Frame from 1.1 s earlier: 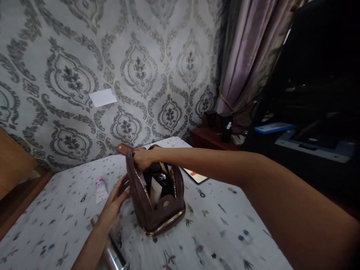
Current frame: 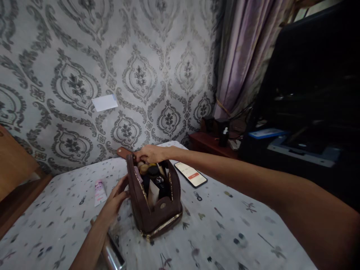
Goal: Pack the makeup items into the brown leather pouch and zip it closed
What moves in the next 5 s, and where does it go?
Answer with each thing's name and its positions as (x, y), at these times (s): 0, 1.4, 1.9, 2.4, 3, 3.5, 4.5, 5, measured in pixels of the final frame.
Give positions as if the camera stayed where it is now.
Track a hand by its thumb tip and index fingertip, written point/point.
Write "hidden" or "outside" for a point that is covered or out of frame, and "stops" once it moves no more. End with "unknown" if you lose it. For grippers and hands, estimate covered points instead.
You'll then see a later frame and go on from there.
brown leather pouch: (155, 195) (155, 195) (154, 195) (154, 194) (155, 193) (155, 194) (153, 187) (153, 187)
round beige makeup item: (143, 168) (143, 168) (143, 168) (143, 168) (146, 161) stops
left hand: (129, 192)/(131, 174) (129, 193)/(130, 174) (129, 192)/(129, 174) (129, 193)/(130, 174) (129, 193)/(130, 174) (129, 193)/(130, 174) (129, 193)/(130, 174) (110, 192)/(113, 181)

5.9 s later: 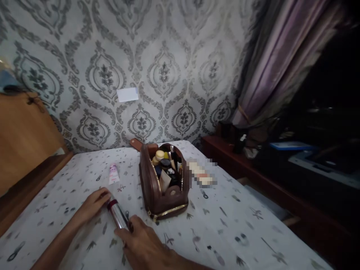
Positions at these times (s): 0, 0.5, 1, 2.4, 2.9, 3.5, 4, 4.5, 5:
silver bottle with red band: (118, 214) (143, 217) (189, 210) (160, 165) (162, 167) (161, 170) stops
left hand: (114, 194)/(110, 200) (130, 225)/(134, 205) (176, 229)/(171, 209) (146, 168)/(144, 158) (145, 167)/(145, 160) (146, 168)/(146, 159) (145, 168)/(146, 159) (124, 165)/(123, 166) (119, 173)/(111, 174)
right hand: (126, 254)/(115, 232) (167, 227)/(159, 201) (218, 208)/(210, 181) (157, 167)/(158, 162) (161, 161)/(158, 158) (153, 150)/(150, 152) (152, 153)/(147, 152) (152, 148)/(150, 151) (154, 140)/(152, 144)

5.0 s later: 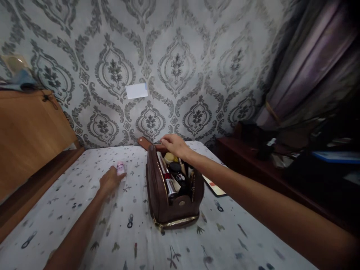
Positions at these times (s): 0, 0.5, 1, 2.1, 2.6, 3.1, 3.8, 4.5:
pink and white tube: (120, 169) (123, 156) (173, 129) (167, 143) (164, 143) (162, 149) (163, 151) hidden
left hand: (125, 172)/(117, 173) (124, 159)/(121, 161) (164, 144)/(166, 147) (146, 149)/(151, 149) (144, 151)/(151, 150) stops
right hand: (162, 141)/(160, 145) (159, 150)/(150, 143) (169, 130)/(165, 129) (167, 142)/(168, 143) (161, 141)/(161, 144) (164, 145)/(159, 146) (168, 147)/(163, 151) (184, 144)/(181, 145)

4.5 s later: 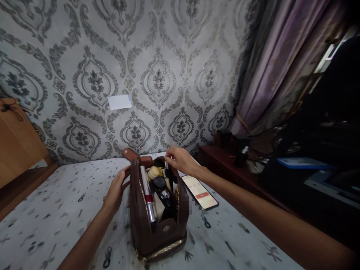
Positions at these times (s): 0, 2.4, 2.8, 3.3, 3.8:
left hand: (125, 169)/(132, 166) (142, 147)/(143, 150) (143, 151)/(142, 149) (146, 151)/(144, 143) (150, 157)/(150, 153)
right hand: (167, 157)/(165, 158) (149, 147)/(150, 149) (148, 151)/(149, 147) (147, 147)/(148, 145) unknown

